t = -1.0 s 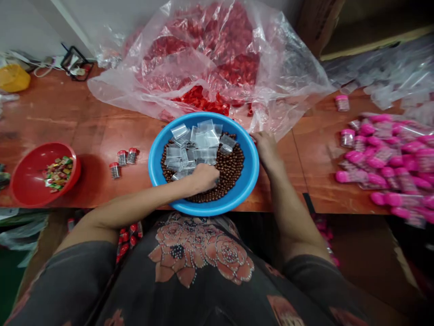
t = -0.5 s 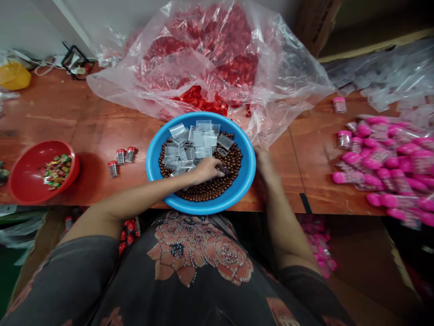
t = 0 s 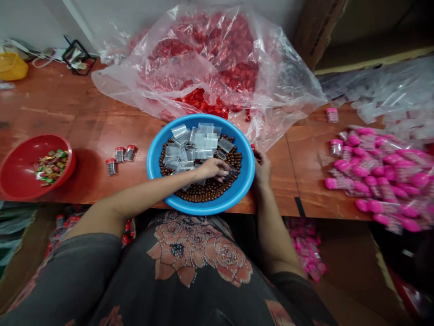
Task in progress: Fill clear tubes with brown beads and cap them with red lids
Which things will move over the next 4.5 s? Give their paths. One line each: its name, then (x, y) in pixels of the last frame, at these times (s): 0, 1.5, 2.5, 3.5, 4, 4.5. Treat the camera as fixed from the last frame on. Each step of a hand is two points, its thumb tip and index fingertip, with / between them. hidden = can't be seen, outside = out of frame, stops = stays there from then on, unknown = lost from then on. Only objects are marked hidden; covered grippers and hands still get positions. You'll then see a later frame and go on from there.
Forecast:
clear plastic tube: (229, 169) (210, 168) (187, 167) (191, 166) (197, 175) (198, 178)
red plastic lid: hidden (215, 160) (189, 157) (193, 155) (201, 166) (203, 170)
left hand: (230, 175)/(230, 171) (208, 174)/(216, 163) (181, 144)/(198, 143) (182, 144)/(207, 157) (194, 151)/(212, 176) (194, 155)/(212, 181)

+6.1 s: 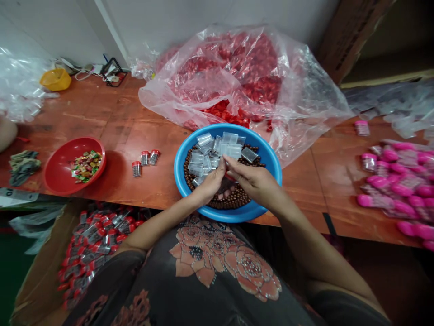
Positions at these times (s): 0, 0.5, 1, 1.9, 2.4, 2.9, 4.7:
clear plastic tube: (226, 184) (222, 179) (227, 183) (218, 178) (183, 174) (150, 169) (150, 169)
red plastic lid: (229, 171) (227, 169) (231, 175) (224, 172) (146, 160) (156, 170) (156, 170)
left hand: (223, 156)/(241, 182) (217, 150)/(239, 172) unknown
right hand: (229, 173)/(220, 156) (240, 176)/(235, 167) (217, 191)/(228, 160) (216, 192)/(226, 167) (283, 135)/(279, 130) (248, 128)/(251, 120) unknown

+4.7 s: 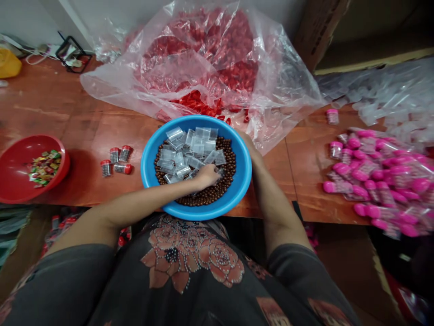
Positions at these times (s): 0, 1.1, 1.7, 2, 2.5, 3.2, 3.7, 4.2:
clear plastic tube: hidden (196, 164) (195, 166) (199, 167) (197, 173) (195, 182) (195, 186) (193, 185)
red plastic lid: hidden (209, 153) (198, 159) (203, 159) (196, 163) (196, 173) (199, 185) (199, 177)

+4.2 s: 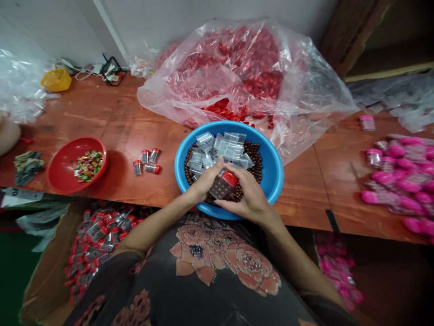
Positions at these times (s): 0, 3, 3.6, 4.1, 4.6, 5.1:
clear plastic tube: (222, 186) (149, 170) stops
red plastic lid: (230, 178) (154, 174) stops
clear plastic tube: hidden (258, 173) (246, 164) (243, 169) (238, 172) (232, 171)
red plastic lid: hidden hidden (293, 135) (255, 156) (242, 163) (237, 163)
left hand: (225, 159)/(237, 168) (254, 179)/(256, 169) (244, 172)/(251, 161) (238, 174)/(243, 164) (236, 177)/(240, 167) (232, 176)/(238, 164)

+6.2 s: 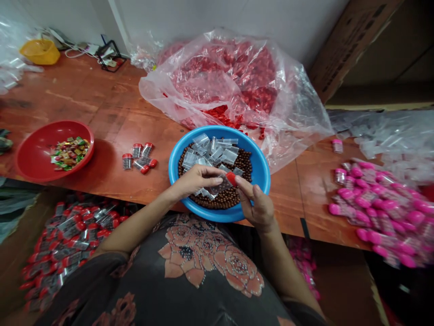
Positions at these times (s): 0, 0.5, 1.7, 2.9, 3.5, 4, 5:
clear plastic tube: (224, 181) (224, 180) (219, 180) (217, 182) (215, 191) stops
red plastic lid: (231, 178) (229, 176) (227, 177) (224, 175) (218, 182) (223, 185) (216, 184)
left hand: (224, 182)/(231, 174) (224, 183)/(231, 176) (225, 182)/(232, 169) (227, 185)/(229, 165) (220, 170)/(228, 168) (231, 177)/(234, 172) (219, 172)/(223, 166)
right hand: (238, 193)/(251, 185) (233, 196)/(244, 194) (231, 186)/(229, 172) (215, 195)/(228, 169) (211, 198)/(215, 179) (225, 194)/(231, 175) (205, 201)/(213, 182)

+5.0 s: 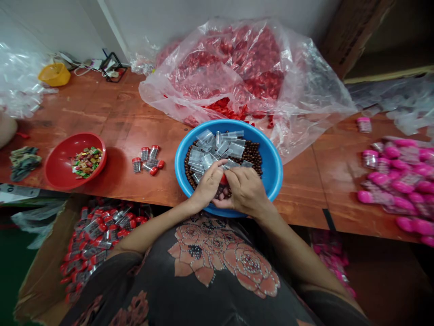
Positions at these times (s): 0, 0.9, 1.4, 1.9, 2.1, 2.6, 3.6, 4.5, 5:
clear plastic tube: (222, 187) (155, 157) stops
red plastic lid: (224, 179) (161, 155) stops
clear plastic tube: hidden hidden hidden (232, 175) (239, 178) (246, 179) (246, 167) (236, 166) (231, 170)
red plastic lid: hidden hidden hidden (284, 120) (302, 141) (294, 177) (276, 162) (262, 157) (240, 159)
left hand: (224, 167)/(228, 161) (208, 144)/(210, 145) (229, 164)/(232, 165) (235, 178)/(234, 174) (235, 181)/(237, 177) (242, 188)/(246, 184) (241, 180)/(247, 166) (233, 173)/(242, 164) (231, 170)/(241, 165)
right hand: (212, 197)/(219, 178) (271, 134)/(264, 132) (262, 130)/(268, 125) (284, 124)/(286, 118) (305, 140)/(308, 133) (301, 177)/(300, 167) (276, 169)/(275, 156) (269, 152)/(277, 147) (242, 165)/(242, 155)

